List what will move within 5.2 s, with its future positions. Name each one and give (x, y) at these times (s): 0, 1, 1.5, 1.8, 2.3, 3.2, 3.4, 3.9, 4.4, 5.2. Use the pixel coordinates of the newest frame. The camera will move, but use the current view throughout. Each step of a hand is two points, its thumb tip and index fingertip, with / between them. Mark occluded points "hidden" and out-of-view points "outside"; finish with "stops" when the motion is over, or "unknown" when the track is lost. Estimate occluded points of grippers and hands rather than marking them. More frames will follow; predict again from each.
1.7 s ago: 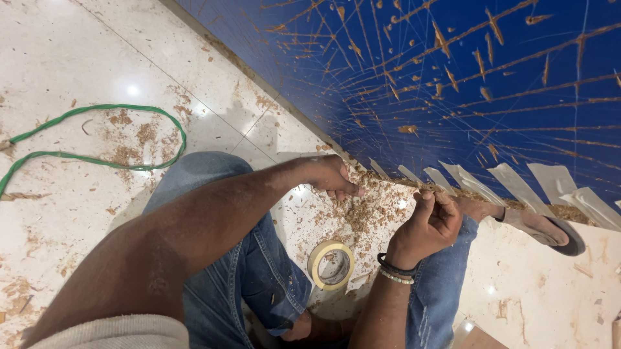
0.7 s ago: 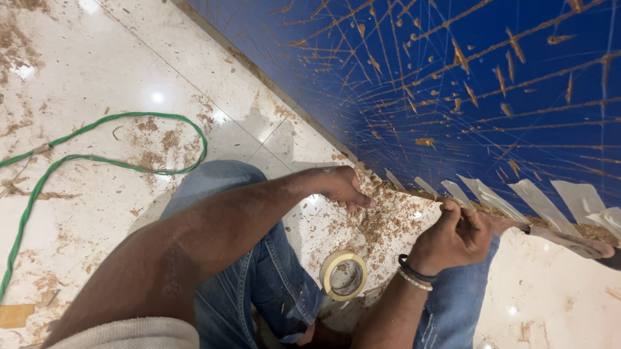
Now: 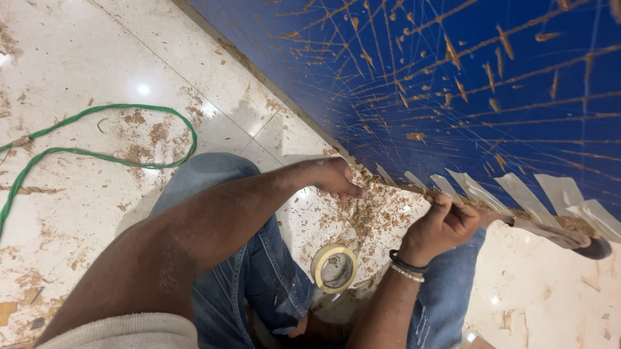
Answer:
pinch of sticky wood shavings: (435, 195) (450, 196) (386, 205) (357, 210) (353, 200) (350, 194) (354, 192) (351, 201) (452, 214) (455, 206)
left hand: (364, 197)/(341, 198) (364, 194)/(342, 193) (358, 189)/(351, 185) (352, 171)/(349, 181) (350, 204)/(348, 195) (348, 201)/(343, 189) (349, 197)/(346, 197) (351, 202)/(344, 202) (343, 192)/(346, 191) (346, 191)/(336, 190)
right hand: (449, 196)/(455, 204) (456, 191)/(475, 208) (499, 236)/(496, 236) (358, 221)/(361, 209) (354, 211)/(358, 199) (353, 200)/(355, 190) (354, 202)/(359, 187) (351, 204)/(356, 200) (449, 219)/(458, 214) (449, 204)/(454, 210)

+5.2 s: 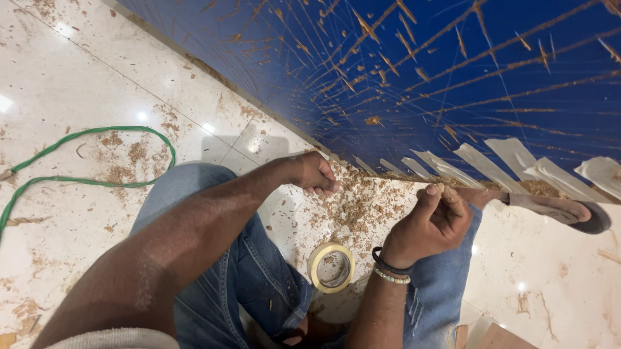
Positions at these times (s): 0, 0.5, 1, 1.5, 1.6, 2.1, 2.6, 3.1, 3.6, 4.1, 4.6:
right hand: (436, 188)/(441, 193) (444, 177)/(470, 190) (456, 185)/(469, 180) (434, 177)/(448, 169) (421, 175)/(438, 167) (446, 182)/(494, 176) (481, 172)/(542, 174) (512, 179)/(610, 167) outside outside outside/(598, 221)

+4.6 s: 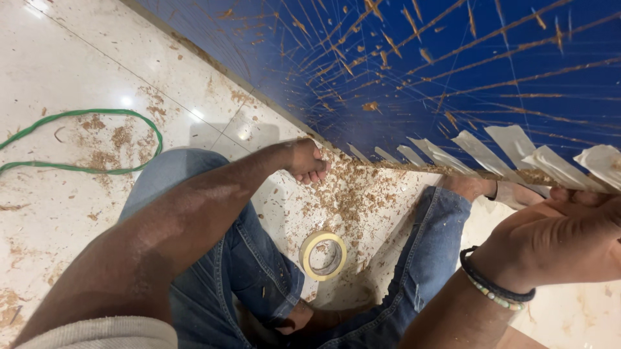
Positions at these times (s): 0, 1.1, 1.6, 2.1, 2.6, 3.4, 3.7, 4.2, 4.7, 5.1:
pinch of sticky wood shavings: hidden (340, 187) (341, 183) (370, 185) (562, 224) hidden hidden hidden hidden hidden
left hand: (328, 166)/(319, 176) (332, 186)/(330, 184) (335, 186)/(330, 188) (339, 175)/(324, 180) (333, 176)/(317, 180) (333, 177)/(315, 180) (332, 178)/(315, 182) (332, 175)/(316, 179) (332, 174)/(317, 177) (336, 179)/(319, 181)
right hand: outside/(582, 210) (343, 193)/(345, 190) (335, 192)/(341, 177) (370, 184)/(367, 184) (562, 227)/(559, 222) outside outside outside outside outside

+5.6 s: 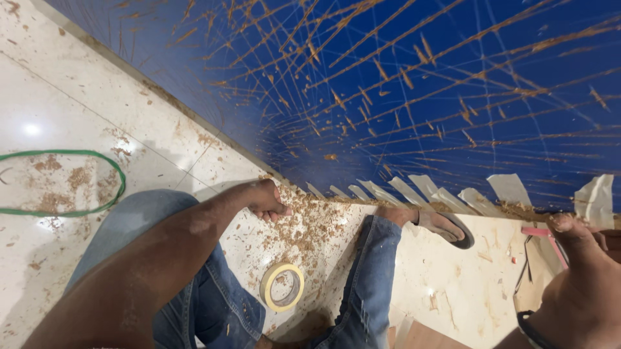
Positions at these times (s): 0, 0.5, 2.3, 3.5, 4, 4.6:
left hand: (289, 214)/(273, 217) (285, 210)/(271, 213) (282, 206)/(268, 210) (285, 208)/(272, 212) (280, 205)/(269, 209) (279, 194)/(272, 206)
right hand: (553, 228)/(578, 212) (581, 236)/(582, 215) (609, 226)/outside outside (519, 212)/(530, 208) (462, 219)/(478, 208)

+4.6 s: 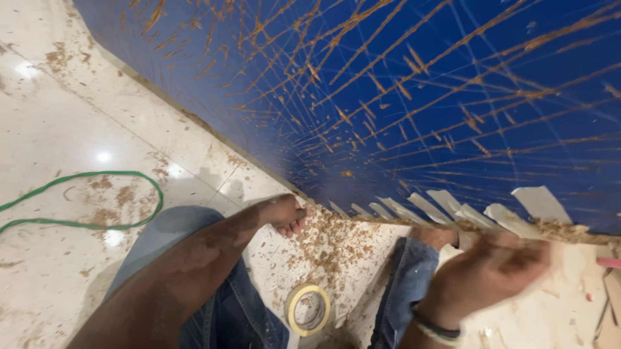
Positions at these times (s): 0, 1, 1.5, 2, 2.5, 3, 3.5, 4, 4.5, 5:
pinch of sticky wood shavings: hidden (311, 225) (312, 225) (328, 231) (363, 225) outside outside outside outside outside
left hand: (309, 213)/(302, 225) (279, 229)/(287, 211) (311, 222)/(311, 218) (315, 234)/(318, 225) (282, 227)/(284, 224) (274, 222)/(276, 220) (274, 225)/(275, 223) stops
right hand: (505, 242)/(525, 231) (308, 237)/(315, 221) (312, 231)/(311, 225) (322, 235)/(329, 224) (363, 227)/(363, 219) outside outside outside outside outside

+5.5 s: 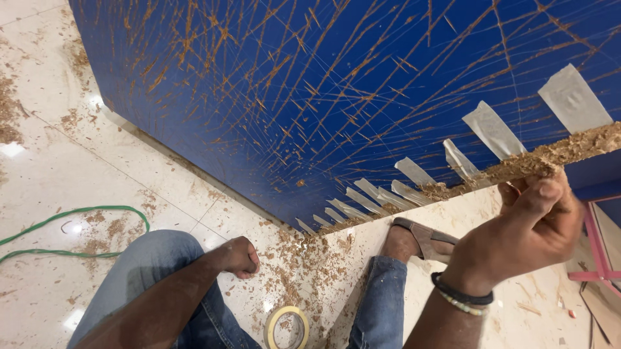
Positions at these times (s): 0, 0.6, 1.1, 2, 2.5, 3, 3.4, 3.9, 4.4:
right hand: (551, 187)/(529, 188) (509, 170)/(542, 171) (614, 141)/(573, 168) (514, 169)/(530, 171) (567, 172)/(563, 187) (529, 171)/(556, 160) (472, 175)/(554, 168) (544, 151)/(570, 164) (614, 129)/(614, 140)

